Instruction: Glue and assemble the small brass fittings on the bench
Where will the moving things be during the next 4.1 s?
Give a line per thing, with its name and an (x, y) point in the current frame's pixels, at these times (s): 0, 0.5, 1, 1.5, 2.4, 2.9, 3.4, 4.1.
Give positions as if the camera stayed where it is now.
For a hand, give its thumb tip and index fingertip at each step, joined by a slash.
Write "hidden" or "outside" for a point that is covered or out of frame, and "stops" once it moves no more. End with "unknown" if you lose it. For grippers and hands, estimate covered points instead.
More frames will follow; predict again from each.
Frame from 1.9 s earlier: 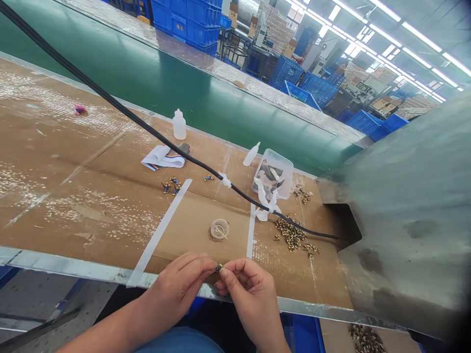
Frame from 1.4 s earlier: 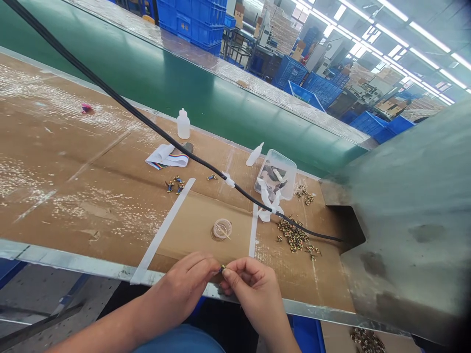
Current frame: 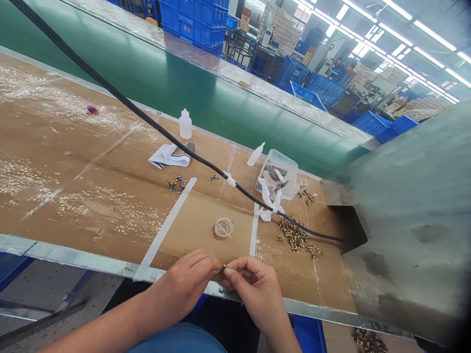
right hand: (225, 269)/(226, 277) (225, 268)/(226, 276) (225, 269)/(227, 277) (225, 269)/(227, 276) (229, 271)/(229, 267) (230, 271)/(229, 270) (231, 271)/(227, 272) (229, 271)/(225, 275)

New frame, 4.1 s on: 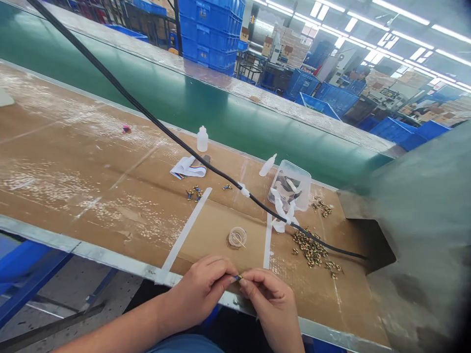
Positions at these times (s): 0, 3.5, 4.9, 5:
brass fitting with blue insert: (238, 277) (302, 315) hidden hidden
left hand: (230, 276)/(238, 283) (214, 250)/(218, 241) (225, 267)/(236, 263) (226, 267)/(236, 263)
right hand: (244, 281)/(240, 285) (306, 315)/(306, 318) (238, 268)/(231, 269) (236, 268)/(231, 272)

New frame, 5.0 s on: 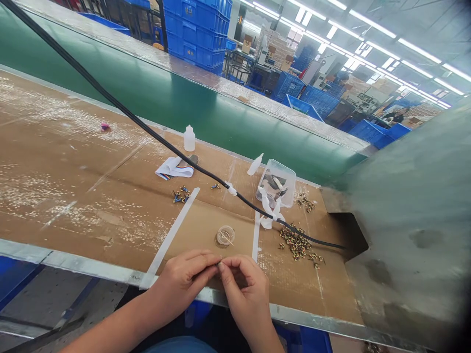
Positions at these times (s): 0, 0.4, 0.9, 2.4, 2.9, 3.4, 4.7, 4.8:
thin wooden glue stick: (228, 239) (228, 239) (228, 237) (222, 254) (221, 256) (233, 241) (223, 253) (223, 252)
small dark blue insert: (219, 262) (215, 257) (215, 252) stops
left hand: (214, 266)/(224, 262) (211, 260)/(218, 257) (211, 256)/(218, 251) (210, 254)/(220, 248) (209, 257)/(216, 251) (210, 257)/(212, 256) stops
right hand: (224, 266)/(219, 270) (230, 263)/(225, 263) (236, 245)/(230, 241) (239, 262)/(234, 264) (236, 262)/(232, 266) (245, 247)/(242, 249) (240, 255)/(236, 262) (240, 254)/(236, 261)

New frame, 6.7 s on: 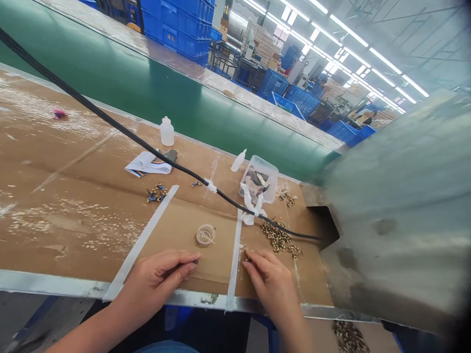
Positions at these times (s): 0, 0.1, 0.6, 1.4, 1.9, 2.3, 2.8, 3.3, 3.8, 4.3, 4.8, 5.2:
small dark blue insert: (197, 262) (196, 261) (197, 262) (199, 266) (200, 267) (198, 267) (202, 267) (202, 270) (201, 274) stops
small brass fitting: (247, 259) (248, 259) (246, 258) (206, 267) (203, 267) (203, 267) (206, 267) (205, 269) (204, 272) stops
left hand: (193, 266)/(202, 259) (194, 267)/(201, 260) (196, 266)/(201, 259) (191, 268)/(204, 266) (192, 268)/(205, 266) (192, 266)/(205, 267) (192, 270)/(206, 266) (193, 270)/(206, 270) (192, 274)/(204, 276) (191, 274)/(200, 278) (190, 277)/(199, 284) (192, 275)/(197, 284)
right hand: (251, 262)/(244, 255) (256, 263)/(247, 254) (253, 264)/(245, 263) (207, 271)/(209, 270) (205, 270)/(205, 270) (206, 269)/(205, 272) (209, 271)/(205, 274) (208, 272)/(205, 278) (208, 274)/(204, 282) (206, 277)/(204, 283) stops

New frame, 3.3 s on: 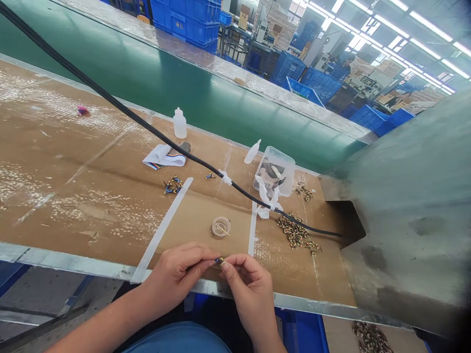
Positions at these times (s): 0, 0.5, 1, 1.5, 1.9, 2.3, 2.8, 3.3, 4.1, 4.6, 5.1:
left hand: (210, 261)/(222, 261) (208, 264)/(220, 267) (207, 264)/(217, 268) (207, 267)/(216, 274) (208, 265)/(214, 274) (211, 266)/(218, 269) (207, 271)/(219, 273) (210, 266)/(219, 268) (211, 261)/(218, 266) (210, 264)/(216, 269) (209, 269)/(220, 269)
right hand: (225, 264)/(221, 268) (224, 265)/(221, 273) (223, 268)/(220, 273) (220, 270)/(219, 278) (220, 268)/(219, 275) stops

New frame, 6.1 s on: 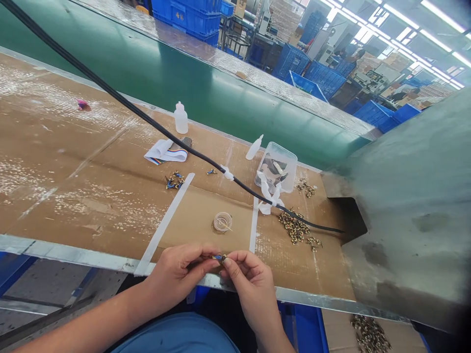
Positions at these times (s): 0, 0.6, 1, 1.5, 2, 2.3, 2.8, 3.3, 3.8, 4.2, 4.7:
small dark blue insert: (219, 258) (219, 258) (219, 257) (218, 259) (219, 261) (218, 261) (218, 265) (216, 259) (216, 261) (220, 267) (218, 269)
small brass fitting: (223, 258) (223, 258) (223, 257) (224, 259) (222, 260) (221, 261) (221, 264) (220, 260) (220, 260) (223, 267) (221, 268)
left hand: (213, 262)/(221, 256) (213, 260)/(221, 262) (218, 258)/(220, 260) (220, 265)/(220, 256) (220, 263)/(222, 264) (214, 266)/(220, 265) (211, 266)/(218, 267) (213, 261)/(215, 265) (214, 261)/(216, 265) (212, 268)/(219, 273) (214, 266)/(217, 277)
right hand: (225, 260)/(224, 264) (227, 261)/(222, 265) (228, 263)/(222, 267) (229, 264)/(224, 268) (228, 263)/(222, 267) (228, 265)/(223, 270) (227, 267)/(223, 275) (224, 264)/(219, 270) (226, 264)/(221, 270) (228, 269)/(223, 275) (226, 269)/(222, 278)

